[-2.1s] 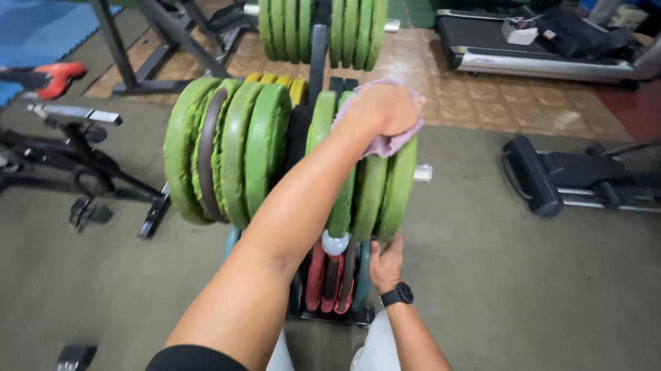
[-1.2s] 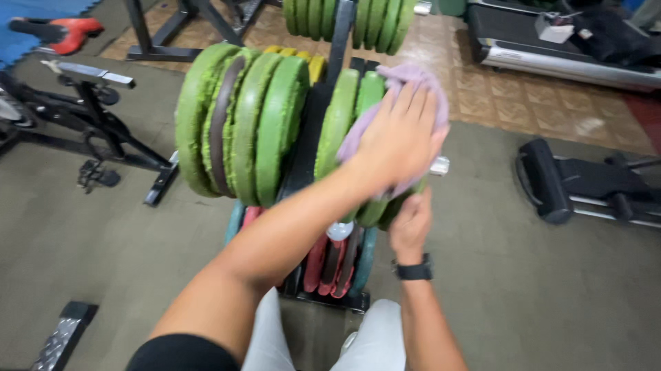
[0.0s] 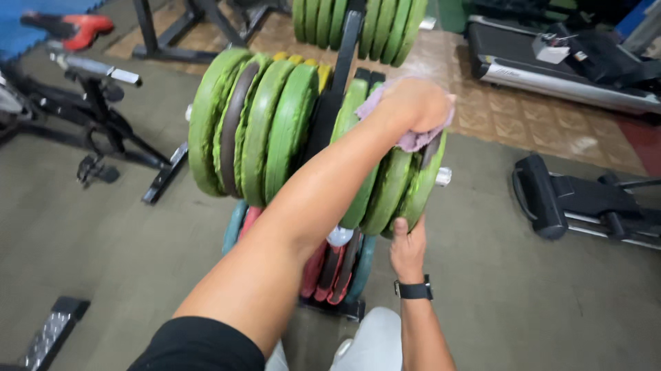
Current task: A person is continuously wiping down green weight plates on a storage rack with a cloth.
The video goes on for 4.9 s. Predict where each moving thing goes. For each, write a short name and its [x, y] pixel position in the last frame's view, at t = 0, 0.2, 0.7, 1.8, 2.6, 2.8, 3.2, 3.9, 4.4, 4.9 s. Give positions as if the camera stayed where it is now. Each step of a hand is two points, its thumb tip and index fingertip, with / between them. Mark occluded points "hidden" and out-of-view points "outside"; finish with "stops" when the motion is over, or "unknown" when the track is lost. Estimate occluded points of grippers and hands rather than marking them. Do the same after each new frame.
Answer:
lilac cleaning cloth: [409, 117] [404, 134] [409, 119] [409, 123] [394, 132] [391, 135] [388, 131] [395, 131] [405, 122] [405, 140]
worn green weight plate: [424, 177] [417, 190] [421, 170] [423, 179] [432, 153] [432, 154] [427, 163] [424, 170] [434, 158] [431, 167]
worn green weight plate: [390, 182] [390, 182] [390, 182] [390, 182] [407, 204] [408, 204] [402, 197] [394, 196] [405, 171] [406, 175]
left hand: [446, 120]/[432, 119] [451, 145]/[444, 112] [461, 110]/[439, 110] [457, 110]/[433, 109] [421, 152]/[417, 117] [426, 128]/[418, 107] [430, 113]/[413, 109] [440, 107]/[418, 97] [422, 91]/[420, 98] [431, 147]/[419, 112]
right hand: [402, 222]/[414, 203] [383, 243]/[393, 222] [433, 153]/[438, 142] [478, 167]/[443, 135] [380, 197]/[446, 163] [377, 199]/[443, 164] [373, 208]/[416, 191] [362, 235]/[420, 212] [381, 190]/[458, 166] [366, 226]/[427, 205]

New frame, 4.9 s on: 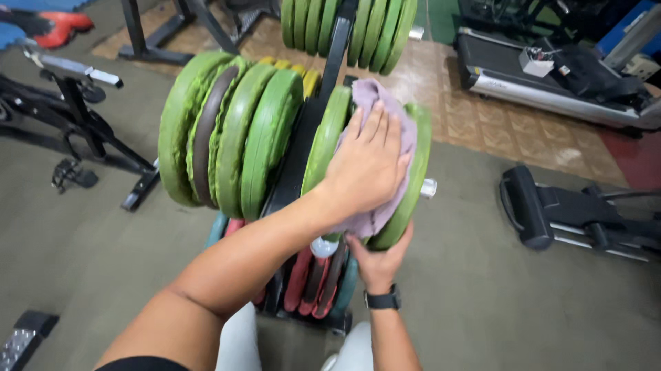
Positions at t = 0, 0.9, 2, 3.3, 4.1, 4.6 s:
lilac cleaning cloth: [382, 155] [379, 139] [372, 139] [388, 131] [389, 132] [371, 147]
worn green weight plate: [412, 180] [414, 164] [409, 183] [413, 183] [414, 174] [406, 175]
worn green weight plate: [379, 186] [379, 192] [372, 212] [380, 190] [383, 182] [371, 215]
left hand: [409, 162]/[396, 125] [394, 102]/[393, 105] [413, 139]/[394, 103] [403, 109]/[390, 126] [400, 105]/[393, 111] [401, 143]/[393, 119]
right hand: [347, 242]/[409, 220] [367, 204]/[431, 180] [348, 269]/[412, 237] [357, 256]/[412, 239] [369, 213]/[434, 186] [347, 246]/[407, 230]

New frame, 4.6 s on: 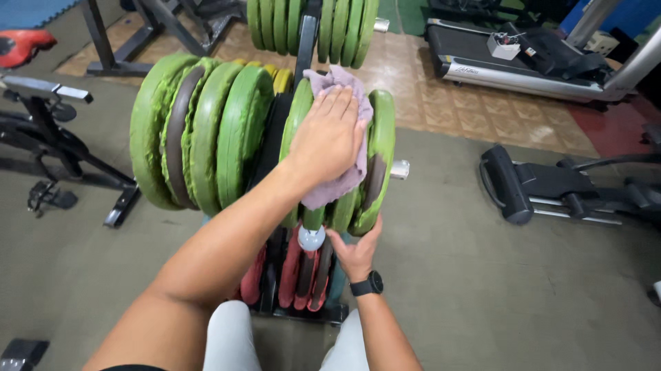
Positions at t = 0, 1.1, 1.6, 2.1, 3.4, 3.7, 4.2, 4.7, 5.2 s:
lilac cleaning cloth: [337, 134] hidden [359, 97] [337, 122] [323, 125] [343, 111] [326, 130] [342, 111] [344, 117]
worn green weight plate: [377, 161] [381, 138] [384, 146] [383, 144] [373, 158] [376, 144] [374, 151] [376, 159] [375, 143]
worn green weight plate: [346, 202] [353, 142] [356, 147] [346, 200] [340, 194] [347, 159] [346, 184] [347, 175] [347, 160]
right hand: [326, 234]/[382, 213] [328, 154]/[406, 122] [337, 163]/[392, 143] [339, 181]/[391, 152] [341, 223]/[395, 188] [327, 179]/[405, 134] [332, 206]/[393, 170] [329, 234]/[380, 216] [328, 174]/[403, 132]

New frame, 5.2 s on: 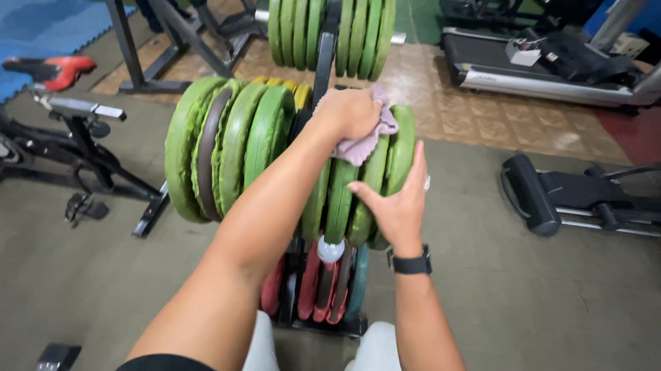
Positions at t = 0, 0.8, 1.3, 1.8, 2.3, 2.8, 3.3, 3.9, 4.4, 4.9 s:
lilac cleaning cloth: [367, 130] [375, 122] [359, 148] [365, 138] [365, 116] [345, 134] [338, 148] [349, 130] [351, 130] [344, 127]
worn green weight plate: [399, 157] [402, 167] [405, 175] [408, 157] [407, 156] [405, 154] [403, 159] [406, 173] [407, 154] [404, 167]
worn green weight plate: [371, 173] [375, 171] [370, 215] [374, 196] [376, 171] [376, 162] [376, 157] [376, 172] stops
left hand: [388, 107]/[374, 106] [388, 101]/[388, 112] [393, 159]/[381, 123] [387, 139]/[378, 111] [370, 86]/[358, 96] [347, 105]/[340, 100] [340, 143]/[332, 113] [360, 102]/[354, 107] [365, 102]/[356, 121] [349, 97]/[354, 108]
right hand: [352, 187]/[427, 145] [356, 217]/[419, 189] [349, 244]/[413, 221] [363, 208]/[435, 164] [366, 191]/[402, 168] [362, 184]/[424, 145] [365, 201]/[427, 162] [355, 253]/[406, 232] [391, 172]/[434, 147] [417, 172]/[422, 148]

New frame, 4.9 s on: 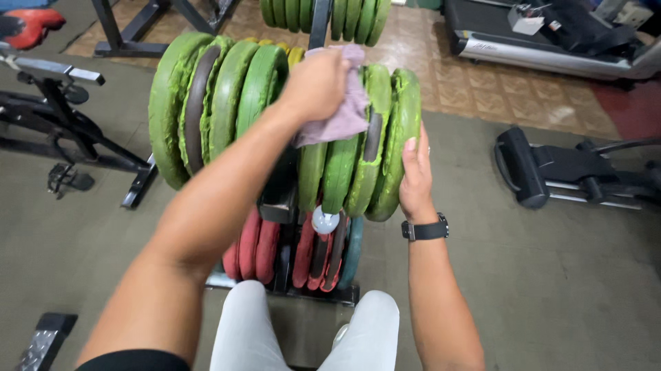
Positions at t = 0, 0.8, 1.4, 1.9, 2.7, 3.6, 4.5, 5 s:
lilac cleaning cloth: [337, 99] [151, 87] [172, 43] [184, 46] [182, 47] [355, 114] [359, 114] [365, 105]
worn green weight plate: [400, 142] [390, 132] [406, 137] [395, 121] [391, 139] [396, 149] [397, 148] [399, 144]
worn green weight plate: [370, 142] [361, 128] [378, 133] [371, 119] [366, 138] [366, 138] [360, 177] [365, 168]
left hand: [342, 65]/[347, 77] [184, 71]/[181, 64] [210, 21]/[212, 32] [209, 26]/[214, 39] [186, 143]/[193, 28] [404, 84]/[394, 74] [396, 104]/[377, 74] [399, 79]/[382, 76]
right hand: [414, 147]/[419, 122] [399, 71]/[376, 77] [414, 40]/[379, 54] [391, 32]/[361, 49] [386, 118]/[419, 93] [406, 159]/[401, 139] [352, 190]/[405, 160] [353, 188]/[408, 164]

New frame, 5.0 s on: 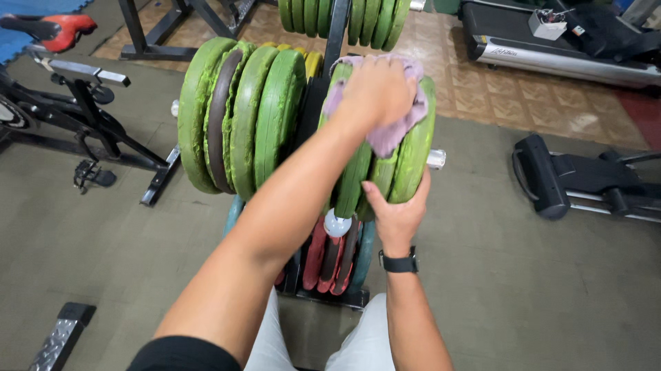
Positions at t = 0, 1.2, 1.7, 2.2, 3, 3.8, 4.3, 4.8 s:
lilac cleaning cloth: [382, 107] [381, 109] [397, 105] [395, 109] [407, 111] [402, 128] [396, 123] [404, 130]
worn green weight plate: [415, 146] [417, 143] [416, 150] [409, 159] [415, 158] [406, 190] [411, 176] [421, 159]
worn green weight plate: [380, 170] [381, 172] [384, 163] [379, 173] [384, 167] [373, 201] [381, 189] [383, 190]
left hand: [417, 82]/[399, 79] [415, 90]/[401, 70] [419, 71]/[405, 83] [423, 73]/[406, 90] [413, 88]/[413, 97] [441, 128]/[432, 86] [447, 77]/[422, 90] [448, 90]/[432, 81]
right hand: [367, 189]/[423, 167] [368, 168]/[437, 138] [368, 202]/[423, 182] [355, 222]/[410, 208] [363, 189]/[436, 162] [357, 230]/[417, 209] [361, 189]/[417, 117] [371, 192]/[461, 145]

